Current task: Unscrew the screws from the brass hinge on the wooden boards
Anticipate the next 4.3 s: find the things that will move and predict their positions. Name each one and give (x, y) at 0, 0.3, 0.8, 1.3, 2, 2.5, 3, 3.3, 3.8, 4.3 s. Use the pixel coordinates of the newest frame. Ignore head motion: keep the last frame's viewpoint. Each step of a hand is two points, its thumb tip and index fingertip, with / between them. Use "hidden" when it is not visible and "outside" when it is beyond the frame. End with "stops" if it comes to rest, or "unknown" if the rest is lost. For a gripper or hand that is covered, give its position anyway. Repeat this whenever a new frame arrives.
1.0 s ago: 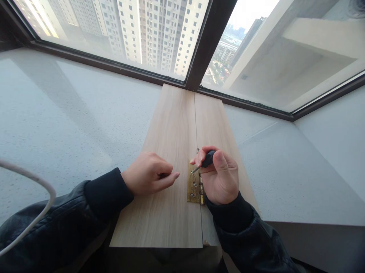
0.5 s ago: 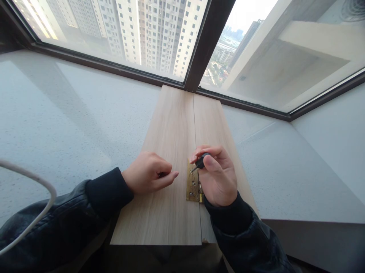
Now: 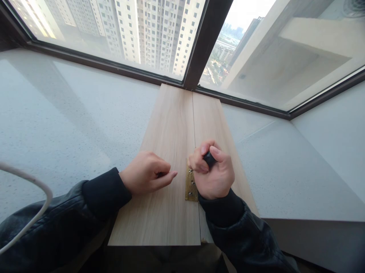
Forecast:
black-handled screwdriver: (207, 160) (199, 162) (209, 162) (204, 158) (206, 158) (201, 160) (198, 162) (199, 157) (202, 159) (202, 159)
right hand: (210, 149)/(205, 157) (205, 155)/(206, 154) (215, 149)/(207, 156) (214, 145)/(201, 152) (215, 145)/(201, 153) (206, 154)/(201, 149) (208, 151)/(202, 152) (213, 144)/(196, 147) (216, 149)/(204, 147) (213, 153)/(209, 151)

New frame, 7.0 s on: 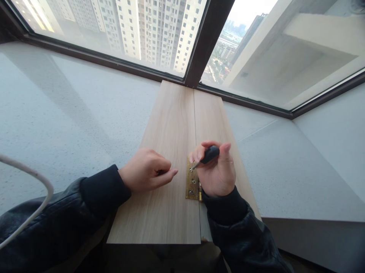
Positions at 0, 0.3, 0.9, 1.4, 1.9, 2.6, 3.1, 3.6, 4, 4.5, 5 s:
black-handled screwdriver: (207, 156) (209, 155) (208, 157) (208, 159) (214, 157) (214, 159) (213, 158) (210, 157) (210, 157) (208, 159) (207, 160)
right hand: (228, 143)/(204, 148) (228, 146)/(212, 148) (230, 145)/(211, 149) (226, 153)/(215, 150) (239, 142)/(214, 146) (234, 144)/(219, 152) (232, 145)/(217, 151) (229, 143)/(215, 150) (230, 143)/(215, 151) (227, 150)/(216, 152) (221, 153)/(212, 153)

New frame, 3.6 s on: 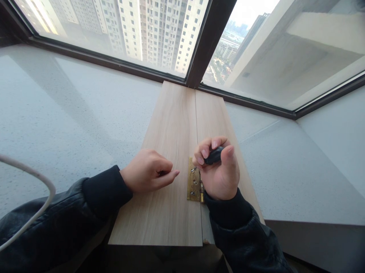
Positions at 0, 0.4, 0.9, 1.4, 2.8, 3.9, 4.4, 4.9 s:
black-handled screwdriver: (212, 158) (212, 158) (210, 160) (209, 161) (242, 159) (210, 144) (212, 140) (216, 135)
small metal screw: (193, 170) (193, 170) (192, 170) (193, 170) (194, 169) (195, 148) stops
left hand: (176, 173)/(155, 175) (176, 173)/(156, 175) (177, 173)/(156, 175) (177, 172)/(156, 174) (176, 173)/(155, 175) (176, 172)/(156, 176) (176, 172)/(155, 176) (180, 175)/(182, 165)
right hand: (232, 144)/(217, 151) (232, 144)/(216, 151) (229, 151)/(218, 153) (223, 154)/(214, 154) (220, 149)/(213, 155) (199, 142)/(197, 143) (198, 137)/(199, 139) (201, 133)/(202, 137)

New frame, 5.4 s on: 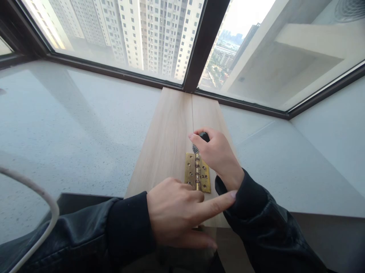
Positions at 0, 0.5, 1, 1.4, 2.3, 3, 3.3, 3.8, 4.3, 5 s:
black-handled screwdriver: (204, 138) (207, 146) (211, 143) (223, 168) (206, 177) (200, 182) (202, 174) (197, 166) (200, 171) (205, 166)
left hand: (214, 239)/(232, 187) (217, 242)/(232, 192) (188, 171)/(188, 156) (179, 167)/(164, 171) (166, 151)/(151, 157) (167, 168)/(148, 175) stops
right hand: (190, 133)/(192, 139) (193, 140)/(194, 146) (210, 126)/(208, 136) (234, 158)/(224, 167) (215, 176)/(201, 180) (199, 161)/(200, 183) (209, 166)/(205, 170) (213, 162)/(201, 160) (213, 175)/(207, 165) (221, 164)/(202, 158)

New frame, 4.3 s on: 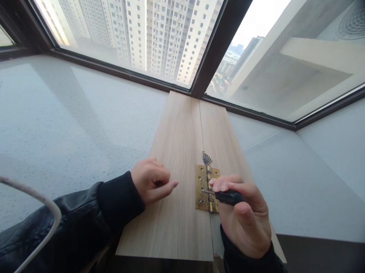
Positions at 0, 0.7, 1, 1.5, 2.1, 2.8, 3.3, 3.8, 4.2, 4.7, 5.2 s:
black-handled screwdriver: (224, 196) (230, 190) (228, 193) (232, 193) (225, 195) (232, 190) (230, 193) (236, 193) (237, 192) (253, 198) (220, 197)
small metal screw: (202, 190) hidden hidden hidden hidden hidden hidden hidden hidden (210, 190) (204, 189)
right hand: (243, 203)/(233, 190) (249, 188)/(227, 179) (246, 197)/(226, 190) (244, 195)/(227, 189) (243, 199)/(227, 190) (255, 180)/(227, 176) (255, 183)/(225, 185) (271, 182)/(235, 186) (264, 175)/(232, 186) (264, 187)/(238, 207) (206, 187)/(212, 199)

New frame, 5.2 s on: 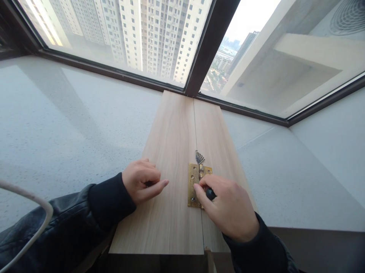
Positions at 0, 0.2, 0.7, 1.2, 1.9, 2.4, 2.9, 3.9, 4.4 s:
black-handled screwdriver: (210, 194) (208, 195) (213, 198) (205, 144) (216, 146) (221, 196) (208, 199) (207, 203) (214, 194)
small metal screw: (195, 187) (195, 187) (193, 188) (193, 149) (192, 153) stops
right hand: (197, 185)/(203, 196) (198, 187)/(204, 198) (203, 193)/(197, 194) (197, 147)/(193, 148) (209, 136)/(209, 141) (226, 187)/(218, 200) (224, 194)/(217, 195) (221, 210)/(216, 197) (232, 181)/(212, 186)

